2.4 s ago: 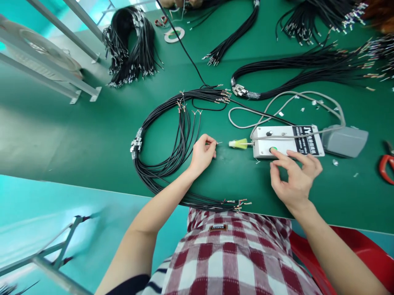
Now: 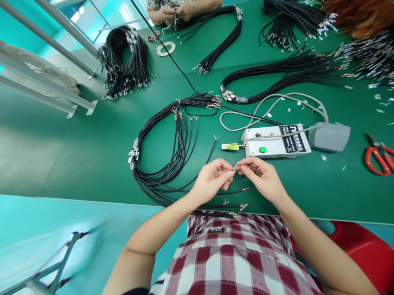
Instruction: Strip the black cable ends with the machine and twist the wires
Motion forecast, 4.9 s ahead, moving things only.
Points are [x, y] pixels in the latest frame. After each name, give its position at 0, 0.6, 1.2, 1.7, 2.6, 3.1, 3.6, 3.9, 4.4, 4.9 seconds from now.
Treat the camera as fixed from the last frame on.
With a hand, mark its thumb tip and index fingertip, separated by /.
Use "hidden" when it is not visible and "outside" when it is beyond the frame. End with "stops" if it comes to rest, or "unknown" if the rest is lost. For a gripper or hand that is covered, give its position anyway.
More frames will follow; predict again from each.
thin black cable: [231, 170] [231, 170] [229, 168] [229, 168] [229, 169] [230, 169] [227, 171] [224, 175] [224, 164] [205, 149]
left hand: [237, 170]/[232, 172] [237, 170]/[232, 173] [233, 168]/[229, 171] [234, 170]/[229, 173] [233, 166]/[232, 167] [234, 166]/[234, 164] [229, 169]/[227, 172] [230, 167]/[225, 171] [224, 162]/[227, 166] [208, 149]/[209, 152]
right hand: [239, 167]/[237, 166] [240, 161]/[237, 166] [235, 167]/[235, 168] [231, 166]/[230, 169] [230, 170]/[230, 174] [230, 169]/[230, 174] [233, 169]/[231, 172] [231, 168]/[230, 172] [230, 165]/[230, 161] [233, 148]/[232, 148]

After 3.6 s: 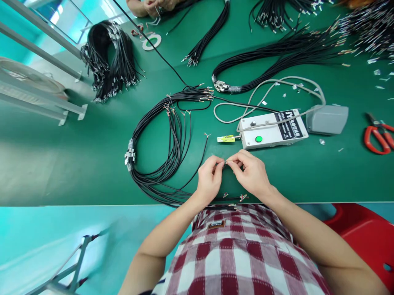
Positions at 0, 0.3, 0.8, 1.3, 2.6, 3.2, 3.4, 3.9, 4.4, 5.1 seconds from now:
thin black cable: [196, 171] [196, 171] [196, 171] [196, 171] [196, 171] [196, 171] [197, 165] [198, 152] [159, 147] [164, 134]
thin black cable: [224, 164] [221, 168] [220, 157] [200, 143] [214, 141] [214, 140] [206, 142] [204, 148] [163, 147] hidden
thin black cable: hidden hidden hidden hidden [203, 189] [203, 189] [203, 189] [203, 189] [196, 186] [237, 166]
left hand: [225, 161]/[223, 165] [225, 159]/[222, 164] [220, 155]/[223, 158] [203, 143]/[204, 146] [214, 139]/[215, 143] [213, 139]/[215, 143] [207, 140]/[208, 143] [201, 155]/[199, 156] [143, 129]/[138, 134] [241, 170]/[235, 171]
right hand: [229, 161]/[228, 164] [228, 160]/[227, 164] [227, 157]/[227, 153] [228, 140]/[227, 140] [230, 134]/[230, 138] [265, 152]/[260, 151] [264, 151]/[259, 147] [235, 195]/[227, 186] [236, 191]/[226, 188] [250, 166]/[249, 160]

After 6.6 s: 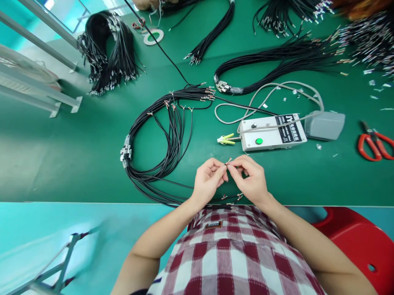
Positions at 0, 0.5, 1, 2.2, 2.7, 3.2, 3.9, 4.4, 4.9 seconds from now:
thin black cable: [225, 165] [224, 166] [227, 165] [227, 165] [227, 164] [223, 160] [211, 142] [214, 141] [214, 142]
left hand: [229, 164]/[225, 170] [230, 167]/[224, 171] [230, 165]/[227, 166] [231, 161]/[226, 162] [227, 164]/[229, 166] [224, 158]/[223, 164] [211, 141]/[211, 145] [214, 139]/[215, 143] [215, 139]/[215, 143]
right hand: [229, 166]/[228, 167] [225, 164]/[226, 165] [228, 164]/[229, 167] [228, 164]/[230, 168] [230, 165]/[229, 167] [233, 161]/[231, 155] [230, 134]/[230, 141] [230, 133]/[231, 142] [267, 148]/[262, 144]

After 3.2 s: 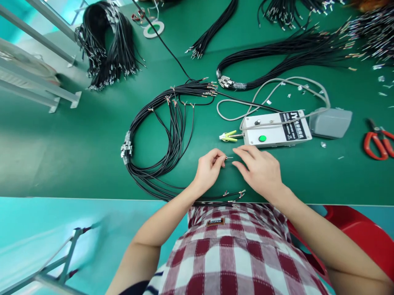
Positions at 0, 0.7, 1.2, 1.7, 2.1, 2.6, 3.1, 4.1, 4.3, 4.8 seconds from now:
thin black cable: [225, 158] [213, 139] [216, 138] [216, 139] [212, 139] hidden hidden hidden hidden hidden
thin black cable: hidden hidden hidden hidden hidden hidden [234, 186] [228, 169] stops
left hand: [226, 156]/[225, 162] [213, 138]/[213, 143] [216, 136]/[217, 141] [217, 137]/[217, 140] [212, 138]/[213, 142] [158, 111]/[147, 104] [236, 188]/[232, 188] [232, 170]/[226, 175] [232, 170]/[226, 175] [236, 173]/[232, 168]
right hand: [235, 159]/[234, 153] [232, 131]/[232, 139] [232, 131]/[234, 140] [270, 146]/[266, 141] [266, 148]/[263, 144] [254, 169]/[252, 165] [247, 171]/[244, 167] [233, 168]/[233, 170] [234, 167]/[231, 166] [230, 171]/[232, 173]

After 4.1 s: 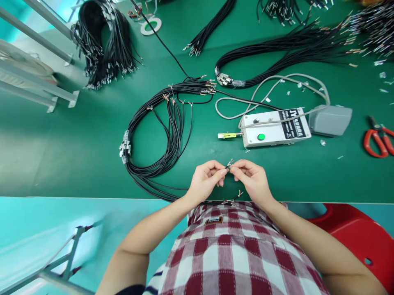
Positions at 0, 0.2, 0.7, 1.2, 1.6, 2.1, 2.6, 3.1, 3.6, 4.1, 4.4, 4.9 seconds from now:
thin black cable: [227, 168] [226, 168] [225, 169] [227, 167] [231, 165] [229, 166] [224, 163] [211, 142] [214, 136] [215, 136] [215, 136] [190, 129]
left hand: [231, 169]/[225, 173] [230, 169]/[225, 173] [235, 172]/[231, 167] [230, 163]/[230, 161] [236, 164]/[233, 161] [229, 164]/[228, 166] [223, 160]/[225, 165] [213, 140]/[209, 142] [214, 134]/[213, 136] [214, 134]/[214, 136] [214, 134]/[214, 136] [188, 122]/[183, 121]
right hand: [232, 167]/[232, 169] [232, 165]/[229, 165] [228, 170]/[230, 172] [229, 166]/[229, 169] [229, 166]/[231, 169] [231, 166]/[230, 169] [225, 161]/[229, 164] [232, 135]/[230, 138] [231, 128]/[234, 140] [252, 138]/[246, 131] [267, 153]/[264, 154] [260, 157]/[262, 155]

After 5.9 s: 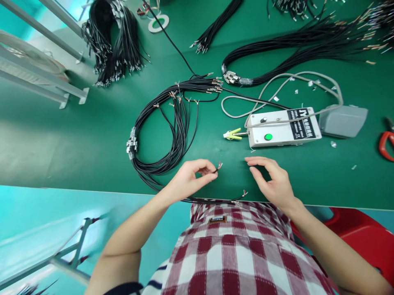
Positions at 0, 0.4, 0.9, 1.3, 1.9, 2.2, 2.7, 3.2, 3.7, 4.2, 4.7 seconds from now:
thin black cable: [215, 171] [228, 165] [225, 162] [224, 167] [227, 162] [222, 165] [227, 165] [227, 160] [220, 139] stops
left hand: [219, 177]/[217, 178] [231, 167]/[231, 168] [226, 163]/[224, 157] [234, 167]/[234, 160] [226, 161]/[227, 163] [226, 157]/[222, 160] [225, 164]/[228, 166] [227, 158]/[227, 162] [220, 136]/[220, 140] stops
right hand: [252, 167]/[249, 163] [237, 160]/[232, 156] [227, 161]/[227, 161] [228, 163]/[230, 167] [232, 162]/[231, 164] [227, 164]/[230, 157] [232, 164]/[234, 168] [232, 156]/[235, 162] [236, 129]/[236, 139] [239, 129]/[236, 137] [237, 130]/[234, 137]

